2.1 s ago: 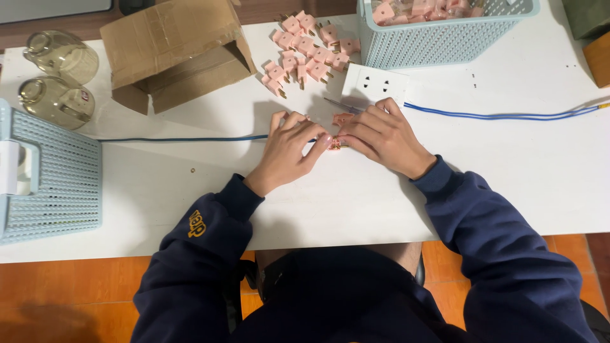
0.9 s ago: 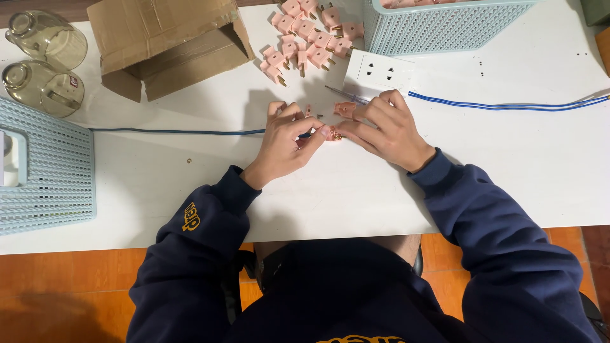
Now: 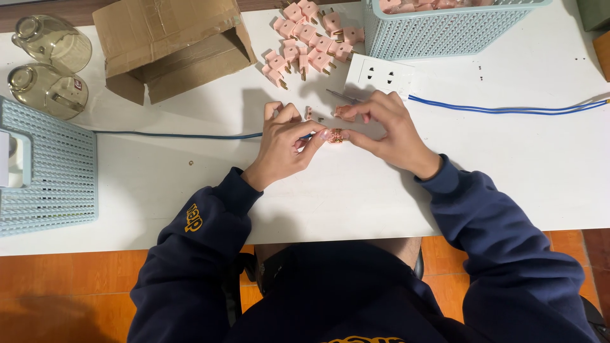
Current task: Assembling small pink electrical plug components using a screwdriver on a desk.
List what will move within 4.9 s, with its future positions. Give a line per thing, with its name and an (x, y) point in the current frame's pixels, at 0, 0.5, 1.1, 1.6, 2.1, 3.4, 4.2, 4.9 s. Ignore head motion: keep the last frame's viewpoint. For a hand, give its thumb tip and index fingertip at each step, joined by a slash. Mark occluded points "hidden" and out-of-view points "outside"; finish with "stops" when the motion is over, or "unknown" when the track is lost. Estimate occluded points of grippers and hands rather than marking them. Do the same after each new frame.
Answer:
left hand: (326, 131)/(324, 137) (329, 133)/(327, 137) (326, 131)/(323, 137) (327, 130)/(322, 138) (328, 133)/(323, 138) (314, 118)/(315, 129) (319, 122)/(320, 129) (330, 143)/(311, 136)
right hand: (340, 135)/(341, 113) (336, 135)/(336, 135) (340, 130)/(339, 121) (333, 132)/(337, 127) (334, 134)/(337, 133) (333, 128)/(337, 119) (334, 130)/(338, 130) (344, 128)/(350, 119)

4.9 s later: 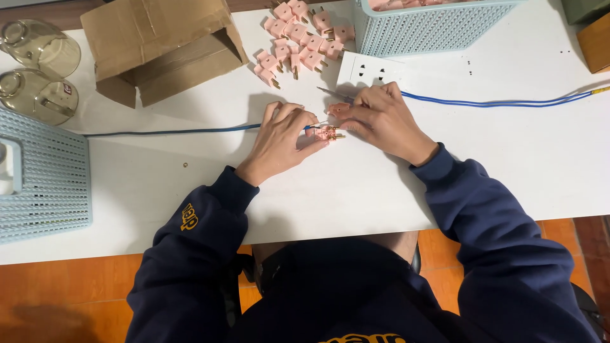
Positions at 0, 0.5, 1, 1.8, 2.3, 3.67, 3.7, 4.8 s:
left hand: (325, 141)/(306, 135) (323, 142)/(310, 138) (323, 143)/(309, 139) (319, 129)/(316, 132) (320, 122)/(314, 128) stops
right hand: (339, 126)/(345, 117) (338, 130)/(343, 125) (338, 131)/(343, 124) (333, 129)/(335, 123) (333, 124)/(331, 121) stops

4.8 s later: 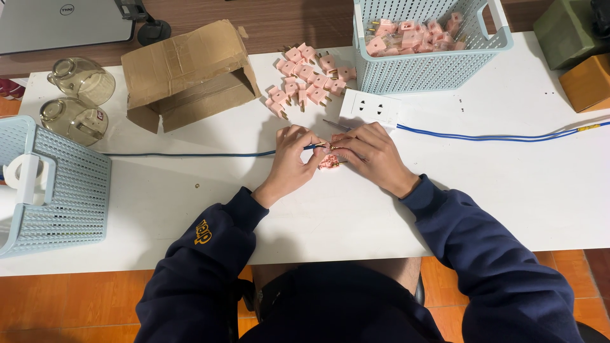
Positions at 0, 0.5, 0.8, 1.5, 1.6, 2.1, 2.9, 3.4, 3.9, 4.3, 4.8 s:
brass plug pin: (335, 147) (348, 136) (345, 138) (345, 139) (345, 140) (342, 142) (340, 148) (340, 150) (341, 150) (340, 151) (336, 154)
left hand: (325, 149)/(316, 158) (319, 142)/(312, 155) (320, 142)/(313, 154) (322, 144)/(313, 157) (322, 145)/(314, 158) (324, 146)/(315, 160) (330, 171)/(323, 152) (323, 167)/(323, 153) (321, 165)/(324, 153) (324, 163)/(331, 155) (320, 157)/(331, 148)
right hand: (331, 152)/(334, 147) (345, 139)/(346, 134) (341, 141)/(343, 136) (339, 143)/(340, 136) (339, 143)/(340, 137) (338, 144)/(339, 139) (336, 151)/(337, 146) (337, 153)/(338, 148) (337, 152)/(339, 149) (335, 155)/(337, 150) (333, 156)/(334, 151)

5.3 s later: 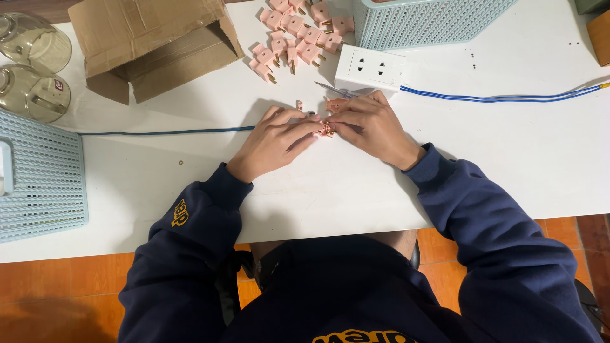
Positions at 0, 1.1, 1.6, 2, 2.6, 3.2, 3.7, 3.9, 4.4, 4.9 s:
clear-handled screwdriver: (343, 92) (343, 92) (343, 92) (343, 92) (350, 97) (351, 83) (343, 102) (342, 104) (332, 104) (331, 109)
right hand: (329, 125)/(329, 121) (333, 125)/(332, 120) (333, 126)/(331, 125) (335, 125)/(336, 122) (357, 102)/(361, 97) (357, 81)/(352, 71) (357, 95)/(350, 64) (354, 99)/(344, 68) (339, 104)/(329, 70) (332, 106)/(326, 87)

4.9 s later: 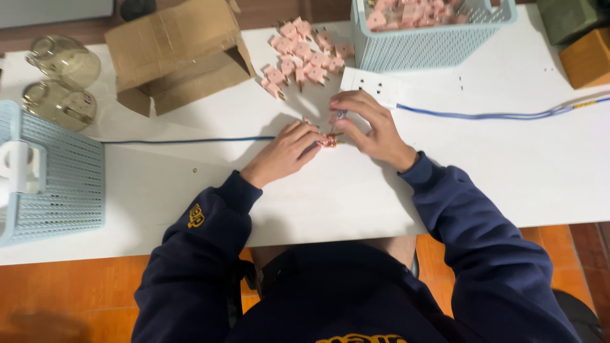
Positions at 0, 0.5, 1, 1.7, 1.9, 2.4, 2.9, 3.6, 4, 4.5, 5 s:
clear-handled screwdriver: (338, 119) (337, 122) (336, 123) (339, 122) (339, 119) (338, 119) (337, 118) (336, 118) (336, 115) (365, 105) (352, 114)
right hand: (337, 120)/(333, 103) (336, 126)/(334, 107) (337, 125)/(332, 107) (335, 126)/(335, 105) (339, 123)/(336, 103) (337, 123)/(334, 101) (337, 121)/(335, 100) (335, 121)/(334, 101) (332, 120)/(336, 99) (363, 109)/(379, 103) (358, 122)/(356, 115)

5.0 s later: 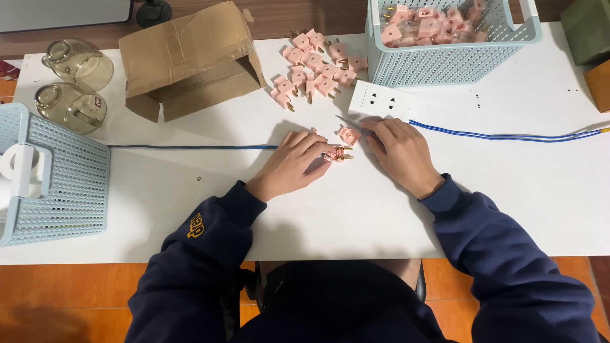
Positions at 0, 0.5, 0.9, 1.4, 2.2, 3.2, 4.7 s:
right hand: (368, 136)/(366, 129) (348, 160)/(352, 154) (350, 160)/(354, 155) (350, 160)/(353, 154) (348, 160)/(351, 154) (347, 153)/(350, 147) (341, 155)/(341, 149)

